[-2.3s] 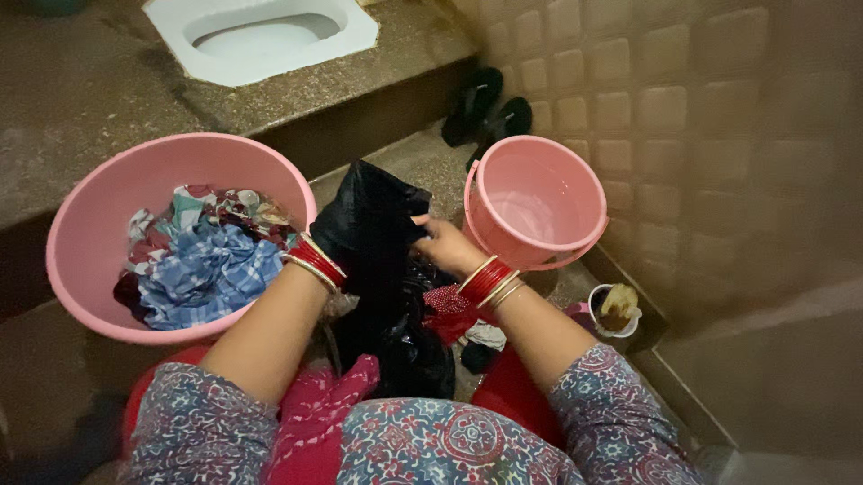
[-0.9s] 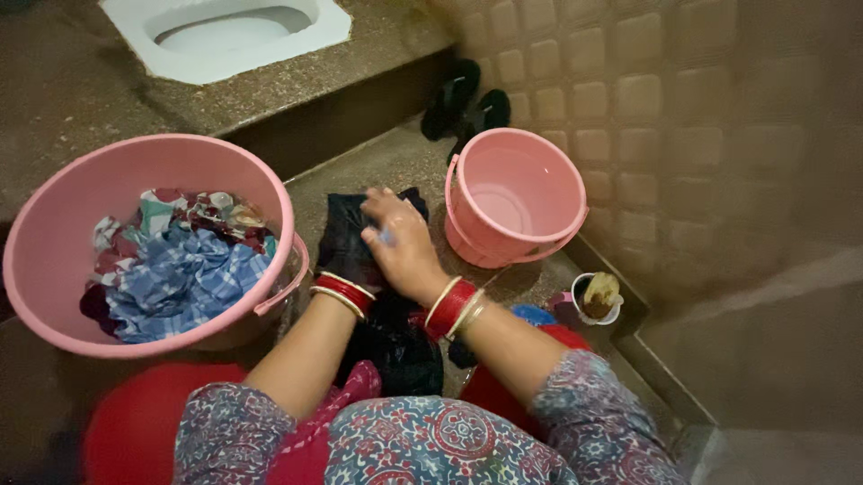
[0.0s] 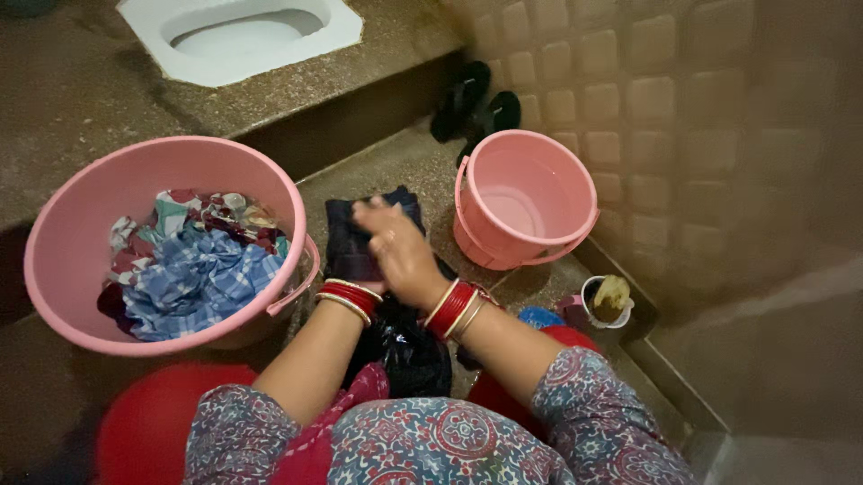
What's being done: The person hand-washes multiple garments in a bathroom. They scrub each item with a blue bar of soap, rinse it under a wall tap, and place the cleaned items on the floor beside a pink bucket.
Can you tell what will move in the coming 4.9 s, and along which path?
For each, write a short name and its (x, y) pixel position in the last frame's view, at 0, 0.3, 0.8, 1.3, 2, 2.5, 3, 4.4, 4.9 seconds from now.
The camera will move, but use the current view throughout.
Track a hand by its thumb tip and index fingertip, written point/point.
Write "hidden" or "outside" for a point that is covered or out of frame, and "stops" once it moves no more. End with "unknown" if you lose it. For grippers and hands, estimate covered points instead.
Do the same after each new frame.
dark navy garment: (356, 234) (361, 237) (362, 228) (345, 223) (359, 232) (357, 249) (373, 223) (367, 233) (376, 245)
blue soap bar: (403, 225) (406, 221) (408, 236) (410, 251) (431, 222) hidden hidden hidden (431, 226)
left hand: (348, 215)/(377, 204) (348, 210)/(388, 205) (376, 201)/(373, 212) (344, 189)/(355, 194) (372, 201)/(386, 197) (375, 220)/(382, 203) (371, 215)/(384, 202) (369, 191)/(394, 195) (376, 194)/(400, 208)
right hand: (371, 238)/(355, 216) (393, 217)/(392, 210) (424, 221)/(427, 219) (387, 267)/(389, 260) (419, 189)/(425, 184) (379, 224)/(365, 195) (356, 264)/(337, 229) (414, 235)/(398, 207) (413, 203)/(410, 192)

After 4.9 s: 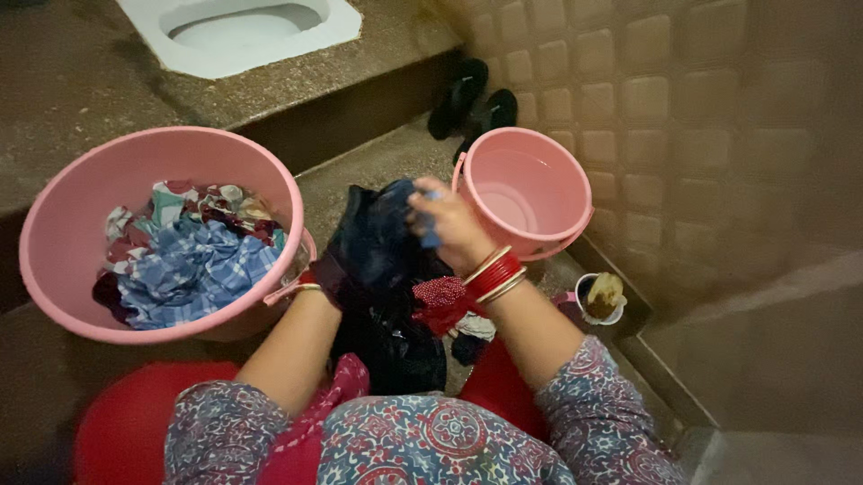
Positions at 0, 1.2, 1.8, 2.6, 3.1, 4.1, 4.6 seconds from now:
dark navy garment: (372, 242) (365, 252) (363, 239) (368, 235) (383, 260) (384, 257) (402, 250)
blue soap bar: (427, 224) (395, 221) (384, 242) (417, 255) hidden hidden (479, 182)
left hand: (373, 191)/(397, 205) (374, 197)/(399, 207) (367, 194)/(395, 203) (338, 179)/(364, 192) (400, 211)/(417, 214) (420, 234)/(420, 208) (421, 240)/(418, 218)
right hand: (410, 201)/(406, 189) (387, 220)/(393, 193) (380, 236)/(388, 223) (413, 221)/(397, 222) (415, 220)/(402, 189) (410, 215)/(406, 198) (467, 176)/(459, 167)

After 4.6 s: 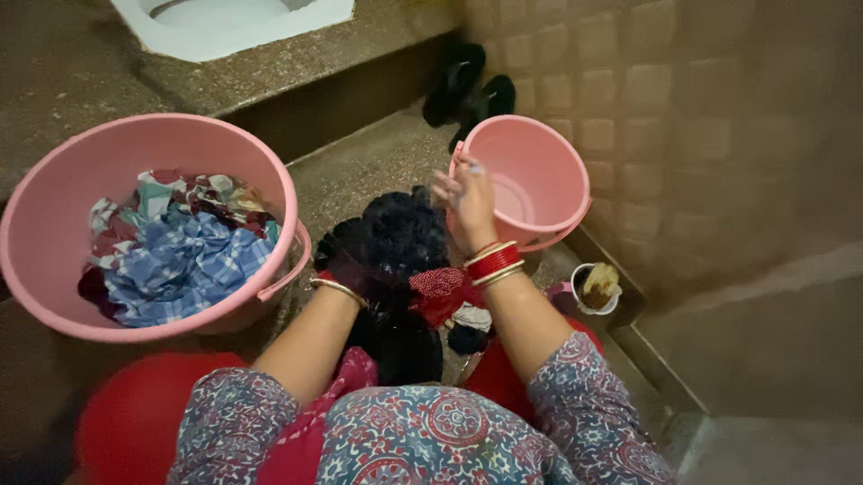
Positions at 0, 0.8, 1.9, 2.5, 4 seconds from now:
dark navy garment: (394, 240) (364, 234) (425, 137) (395, 176) (395, 176)
blue soap bar: (473, 170) (417, 224) hidden hidden hidden
small maroon cloth: (93, 287) (93, 287) (93, 287) hidden (85, 195)
left hand: (414, 229)/(411, 207) (405, 235)/(396, 215) (330, 283)/(337, 252) (141, 292)/(122, 250) (88, 199)/(71, 189)
right hand: (461, 164)/(452, 154) (401, 227)/(410, 203) (440, 115)/(449, 113) (325, 217)/(327, 219) (269, 267)/(263, 260)

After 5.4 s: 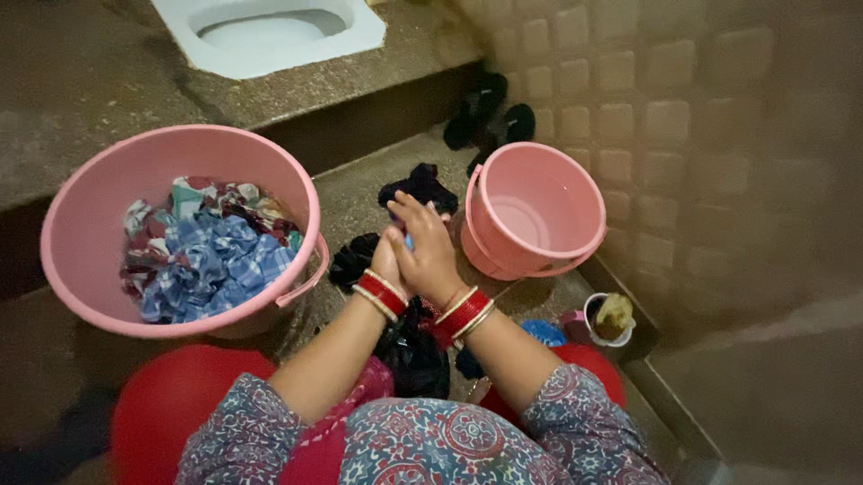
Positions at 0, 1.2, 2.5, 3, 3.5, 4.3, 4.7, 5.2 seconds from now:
blue soap bar: (407, 241) (450, 213) (456, 248) (467, 245) (462, 244) (454, 244) (435, 201) hidden
small maroon cloth: hidden (396, 227) (404, 234) (409, 243) (400, 239) (381, 230) (394, 216) (392, 217)
left hand: (399, 215)/(429, 209) (385, 214)/(398, 214) (389, 216)/(383, 225) (393, 213)/(382, 229) (389, 220)/(414, 236) (345, 190)/(368, 196) (378, 194)/(397, 190) (386, 214)/(414, 208)
right hand: (392, 233)/(393, 207) (455, 188)/(447, 189) (433, 224)/(430, 222) (445, 220)/(437, 209) (413, 273)/(397, 264) (449, 215)/(442, 220) (423, 192)/(417, 177) (402, 201)/(385, 187)

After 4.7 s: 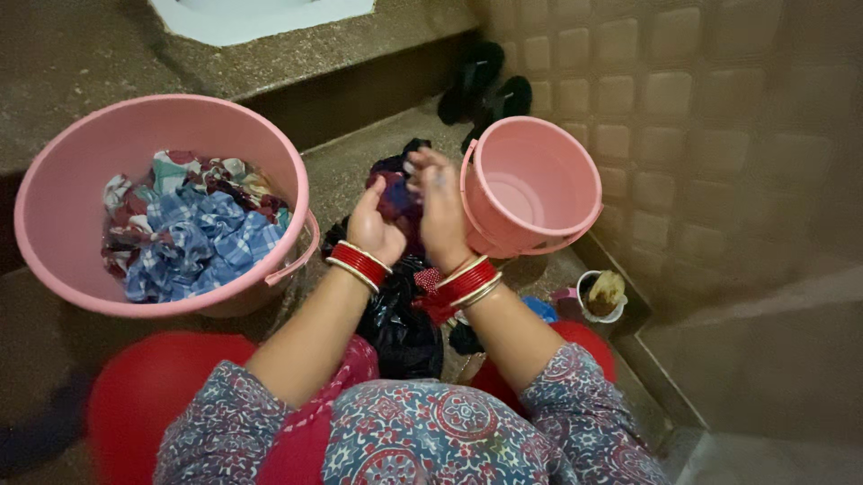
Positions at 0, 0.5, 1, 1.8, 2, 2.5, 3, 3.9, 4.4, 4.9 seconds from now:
blue soap bar: (438, 182) hidden hidden (466, 216) (462, 210) (429, 223) hidden hidden (471, 231) (367, 257)
small maroon cloth: (395, 198) (393, 199) (370, 201) (433, 211) (442, 228) (427, 235) (412, 242) (454, 230) (416, 217) (416, 217)
left hand: (379, 174)/(398, 171) (387, 195)/(416, 189) (356, 175)/(399, 168) (411, 191)/(428, 184) (444, 207)/(448, 198) (416, 207)/(435, 211) (418, 221)/(434, 224) (442, 197)/(451, 226) (307, 135)/(302, 128) (214, 260)/(192, 185)
right hand: (426, 173)/(419, 157) (404, 181)/(386, 167) (378, 245)/(370, 211) (457, 203)/(456, 196) (447, 217)/(455, 198) (422, 219)/(427, 192) (423, 220)/(417, 198) (454, 227)/(452, 221) (474, 189)/(467, 194) (337, 221)/(331, 222)

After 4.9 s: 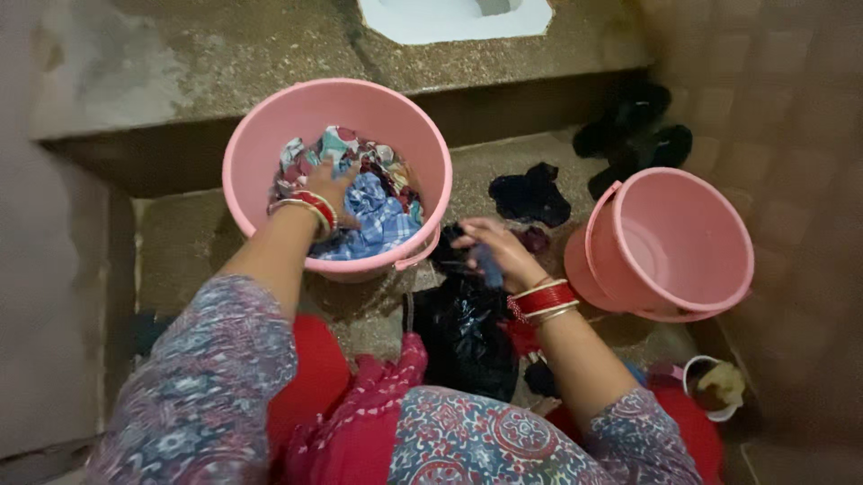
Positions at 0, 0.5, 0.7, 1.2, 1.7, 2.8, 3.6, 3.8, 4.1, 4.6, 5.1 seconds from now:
blue soap bar: (487, 264) (453, 246) (451, 237) (450, 225) (448, 230) (446, 241) (482, 264) (528, 267) (562, 265) (629, 260) (711, 255)
blue plaid garment: (371, 220) (362, 225) (362, 233) (366, 238) (368, 228) (349, 223) (334, 208) (366, 179) (374, 135) (615, 129) (634, 237)
large pink bucket: (337, 178) (329, 174) (329, 182) (334, 189) (331, 189) (325, 200) (349, 188) stops
left hand: (354, 229)/(356, 161) (357, 263)/(353, 252) (356, 262)/(355, 252) (345, 243)/(344, 241) (370, 233)/(378, 202) (365, 230)/(354, 224) (376, 230)/(366, 229) (360, 145)/(345, 155) outside/(339, 1) outside (539, 134)/(515, 149)
right hand: (470, 224)/(462, 222) (432, 211)/(421, 213) (431, 198)/(421, 199) (441, 188)/(423, 190) (443, 196)/(430, 194) (438, 209)/(427, 205) (480, 225)/(468, 228) (523, 231)/(514, 231) (489, 227)/(491, 209) (503, 177)/(504, 178) (728, 202)/(712, 209)

